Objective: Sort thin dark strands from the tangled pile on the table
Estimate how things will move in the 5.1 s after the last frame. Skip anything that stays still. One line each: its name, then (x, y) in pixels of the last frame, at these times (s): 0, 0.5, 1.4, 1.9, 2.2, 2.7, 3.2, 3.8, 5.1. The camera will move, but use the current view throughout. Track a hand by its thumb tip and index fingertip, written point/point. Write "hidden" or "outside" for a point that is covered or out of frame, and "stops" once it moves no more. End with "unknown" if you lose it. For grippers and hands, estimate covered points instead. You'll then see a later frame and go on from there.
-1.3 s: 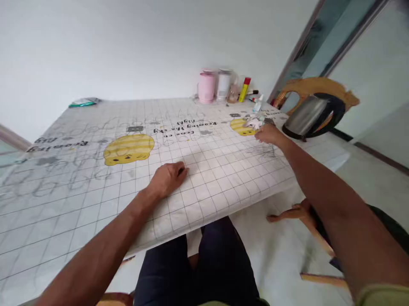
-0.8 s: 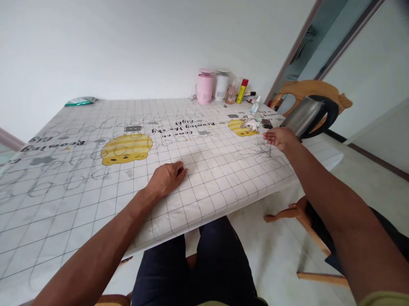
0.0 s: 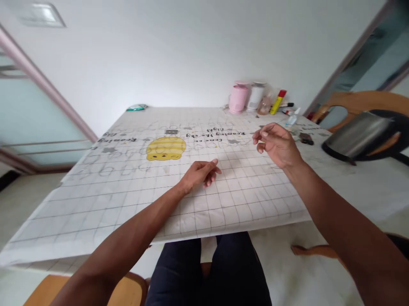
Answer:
thin dark strand: (254, 143) (208, 149) (207, 149) stops
left hand: (219, 159)/(220, 174) (201, 146)/(205, 153) (205, 152)/(199, 149) (206, 157)/(207, 158) (198, 148)/(201, 153) (202, 149)/(205, 154) (202, 151)/(206, 156) (204, 151)/(206, 153) (202, 154)/(203, 157)
right hand: (262, 134)/(265, 135) (212, 141)/(215, 143) (212, 142)/(213, 146) (211, 144)/(212, 148) (211, 143)/(210, 153) (206, 146)/(206, 152) (210, 150)/(207, 151) (208, 153)/(205, 155) (209, 158)/(203, 154)

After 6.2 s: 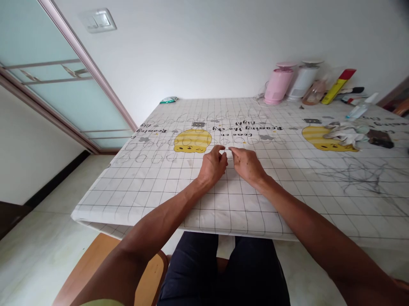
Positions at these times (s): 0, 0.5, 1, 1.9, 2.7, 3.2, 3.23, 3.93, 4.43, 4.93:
thin dark strand: (228, 148) (228, 151) (229, 151) (226, 153) (237, 159) (237, 161) (238, 162) (228, 152) (231, 148) (221, 151)
left hand: (226, 155)/(227, 152) (226, 157)/(229, 157) (226, 155)/(229, 160) (224, 150)/(227, 154) (240, 165)/(239, 170) (237, 164)/(237, 169) (237, 164)/(237, 169) (225, 147)/(227, 152) (211, 135)/(218, 148) (265, 201)/(251, 200)
right hand: (232, 154)/(225, 156) (237, 158)/(229, 162) (230, 156)/(226, 159) (229, 157)/(229, 151) (237, 149)/(233, 145) (245, 137)/(235, 136) (245, 137)/(235, 137) (230, 150)/(230, 157) (233, 145)/(235, 156) (221, 147)/(224, 154)

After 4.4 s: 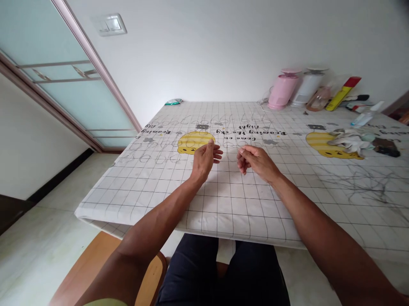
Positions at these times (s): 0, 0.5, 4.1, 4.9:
thin dark strand: (235, 151) (225, 154) hidden hidden
left hand: (216, 137)/(222, 150) (268, 205)/(253, 204) (250, 175)/(233, 183) (251, 176)/(235, 181)
right hand: (237, 149)/(238, 159) (225, 150)/(228, 157) outside unknown

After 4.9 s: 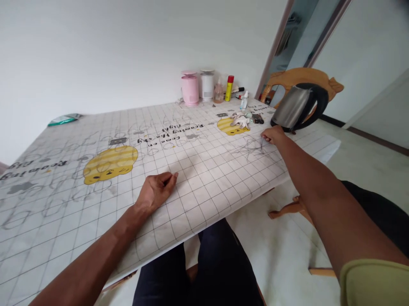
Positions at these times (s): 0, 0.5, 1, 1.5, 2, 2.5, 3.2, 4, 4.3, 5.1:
thin dark strand: hidden (263, 137) (241, 122) (160, 154) (128, 148) (145, 151) (149, 157) stops
left hand: (177, 176)/(164, 188) (176, 176)/(164, 187) (163, 166)/(164, 171) (156, 157)/(162, 164) (124, 148)/(132, 150) (138, 151)/(144, 147) (146, 157)/(148, 157) (148, 166)/(152, 158) (151, 166)/(154, 161) (150, 164)/(152, 163)

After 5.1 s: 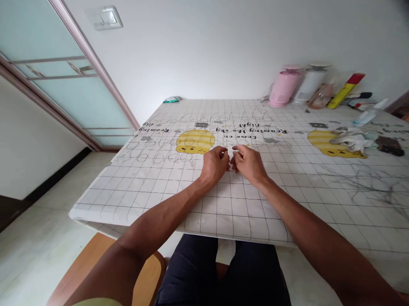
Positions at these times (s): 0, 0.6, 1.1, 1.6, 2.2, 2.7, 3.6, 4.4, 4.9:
thin dark strand: (230, 149) (231, 148) (233, 151) (236, 155) (238, 159) (238, 158) (238, 157) (233, 152) (235, 154)
left hand: (227, 153)/(229, 153) (227, 155)/(230, 149) (231, 154)/(234, 157) (239, 158)/(237, 163) (239, 163)/(238, 165) (239, 164)/(238, 166) (237, 160)/(237, 166) (230, 150)/(229, 154) (225, 140)/(223, 148)
right hand: (232, 152)/(229, 150) (234, 154)/(230, 156) (237, 157)/(231, 157) (237, 153)/(235, 153) (246, 142)/(241, 146) (248, 140)/(244, 143) (255, 134)/(244, 142) (236, 149)/(237, 158) (234, 154)/(239, 162)

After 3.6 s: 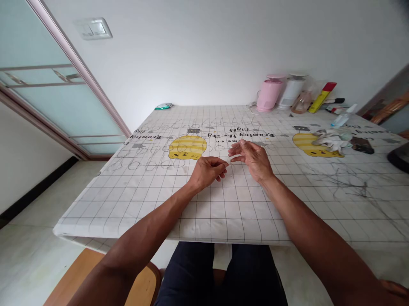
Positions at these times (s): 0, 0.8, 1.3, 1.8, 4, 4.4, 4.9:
left hand: (228, 164)/(228, 170) (221, 155)/(221, 159) (215, 145)/(214, 153) (249, 194)/(251, 191) (254, 198)/(236, 204) stops
right hand: (243, 139)/(233, 147) (226, 154)/(228, 162) (225, 158)/(230, 165) (223, 162)/(229, 167) (393, 184)/(393, 187) (369, 170)/(368, 172) (360, 167)/(363, 169)

